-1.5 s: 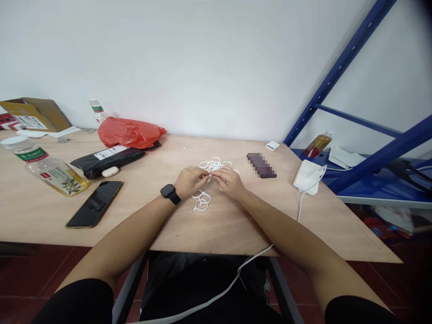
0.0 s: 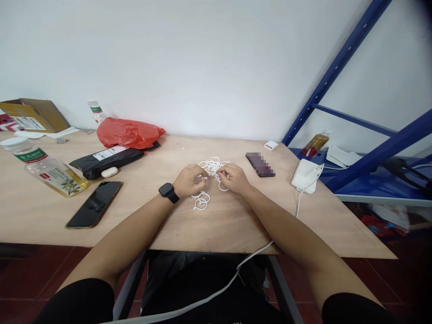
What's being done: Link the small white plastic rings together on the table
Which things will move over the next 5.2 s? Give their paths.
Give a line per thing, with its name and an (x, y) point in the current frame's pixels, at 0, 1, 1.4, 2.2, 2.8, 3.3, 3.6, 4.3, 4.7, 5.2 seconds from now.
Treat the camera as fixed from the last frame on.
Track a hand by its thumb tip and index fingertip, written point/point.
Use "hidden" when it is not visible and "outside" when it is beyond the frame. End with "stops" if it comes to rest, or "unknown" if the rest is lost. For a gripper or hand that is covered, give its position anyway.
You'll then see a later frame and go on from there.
white plastic ring: (222, 184) (216, 185) (213, 183) (211, 180) (211, 180) (211, 180) (215, 183) (216, 199) stops
left hand: (205, 180)/(206, 179) (212, 186)/(211, 186) (210, 178)/(213, 178) (210, 178)/(209, 178) (212, 177)/(210, 179) (211, 177)/(209, 178) (203, 172)/(203, 172) (204, 175)/(204, 175) (211, 180)/(210, 177) (211, 178)/(212, 177)
right hand: (220, 173)/(217, 175) (219, 180)/(217, 181) (216, 177)/(213, 178) (214, 178)/(209, 176) (213, 178)/(209, 177) (213, 177)/(211, 178) (218, 179)/(218, 181) (213, 179)/(211, 178) stops

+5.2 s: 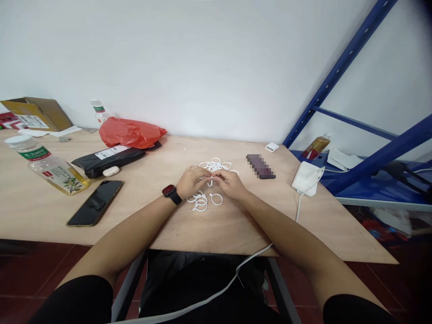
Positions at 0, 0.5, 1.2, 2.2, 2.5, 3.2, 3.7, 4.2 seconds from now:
white plastic ring: (210, 181) (214, 178) (213, 190) stops
white plastic ring: hidden hidden (213, 172) (214, 174) (232, 178) (225, 176) (214, 178) (203, 188)
left hand: (212, 179)/(213, 178) (205, 175)/(206, 173) (210, 177)/(209, 177) (208, 178)/(209, 177) (207, 186)/(209, 187) (211, 183)/(212, 178) (214, 181)/(213, 177) (210, 175)/(210, 174)
right hand: (214, 177)/(211, 178) (217, 176)/(213, 177) (215, 175)/(215, 175) (219, 173)/(216, 172) (238, 170)/(232, 169) (226, 172)/(227, 175) (218, 176)/(218, 182) (219, 172)/(217, 169)

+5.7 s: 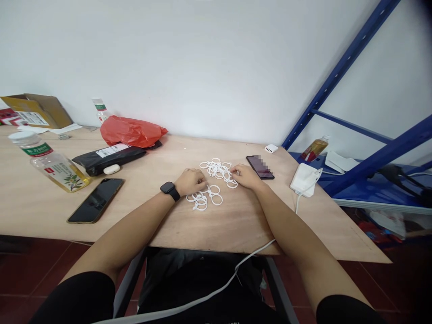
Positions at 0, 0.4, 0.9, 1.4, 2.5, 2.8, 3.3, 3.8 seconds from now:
white plastic ring: (229, 176) (228, 167) (212, 176) (214, 176) hidden hidden hidden hidden
left hand: (206, 182)/(203, 184) (209, 176)/(209, 174) (211, 176)/(212, 174) (212, 176)/(212, 177) (208, 182)/(208, 184) (208, 180)/(208, 182) (208, 172)/(210, 166) (209, 175)/(208, 175)
right hand: (235, 175)/(230, 173) (232, 168)/(228, 161) (214, 176)/(209, 172) (215, 174)/(212, 176) (224, 179)/(223, 176) (225, 179)/(221, 175) (223, 173)/(216, 174) (219, 174)/(216, 172)

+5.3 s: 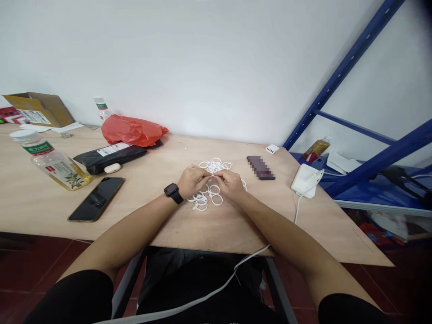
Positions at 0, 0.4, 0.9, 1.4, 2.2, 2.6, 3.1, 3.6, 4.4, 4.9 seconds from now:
white plastic ring: hidden hidden hidden (240, 183) (230, 175) (231, 169) (216, 176) (212, 176) (212, 179) (213, 179)
left hand: (212, 177)/(211, 177) (205, 176)/(206, 175) (209, 185)/(208, 186) (210, 183)/(208, 184) (210, 184)/(209, 185) (210, 184)/(209, 185) (210, 175)/(213, 172) (211, 175)/(212, 173) stops
right hand: (215, 176)/(212, 176) (226, 169)/(221, 168) (222, 175)/(217, 169) (240, 174)/(237, 173) (233, 169)/(235, 168) (238, 164)/(236, 162) (218, 171)/(220, 170) (213, 176)/(212, 175) stops

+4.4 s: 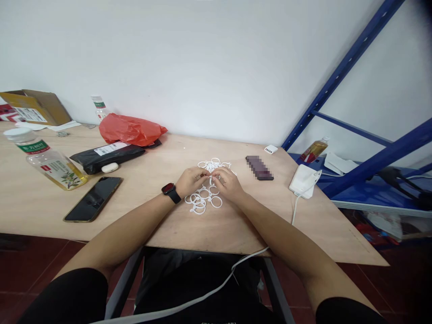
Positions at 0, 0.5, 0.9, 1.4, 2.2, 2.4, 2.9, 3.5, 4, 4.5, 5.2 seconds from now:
white plastic ring: (211, 179) (211, 179) (211, 181) (210, 192) (210, 191) (210, 191) (210, 191) (210, 191) hidden hidden hidden
white plastic ring: hidden hidden (229, 173) (229, 172) (212, 176) (211, 177) (210, 179) (208, 179) (208, 188) (208, 189) hidden
left hand: (210, 176)/(210, 177) (210, 176)/(210, 176) (208, 184)/(210, 185) (212, 187)/(212, 188) (211, 179)/(211, 174) (212, 179)/(211, 176) (211, 177)/(212, 177) (209, 177)/(210, 175) (211, 189)/(211, 189) (209, 176)/(210, 177) (207, 170)/(210, 168)
right hand: (214, 177)/(211, 177) (214, 176)/(211, 176) (234, 168)/(229, 165) (235, 175)/(233, 173) (214, 177)/(211, 175) (213, 176)/(211, 176) (213, 177)/(212, 178) (213, 176)/(211, 175) (217, 178)/(216, 176) (217, 174)/(214, 175) (213, 178)/(208, 179)

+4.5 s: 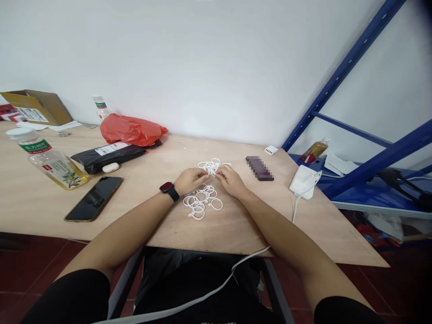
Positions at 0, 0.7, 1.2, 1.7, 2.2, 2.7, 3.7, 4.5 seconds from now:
white plastic ring: (213, 171) (208, 177) (210, 178) (211, 179) (212, 179) (212, 182) (209, 190) (209, 190)
left hand: (209, 176)/(210, 178) (208, 171)/(210, 169) (210, 175)/(208, 176) (210, 178)/(210, 176) (211, 176)/(212, 177) (206, 180)/(208, 181) (206, 175)/(207, 177) (205, 170)/(206, 172)
right hand: (217, 174)/(215, 176) (213, 178)/(208, 180) (213, 179)/(210, 180) (213, 177)/(210, 177) (214, 176)/(212, 177) (225, 170)/(221, 170) (219, 175)/(219, 176) (226, 170)/(225, 170)

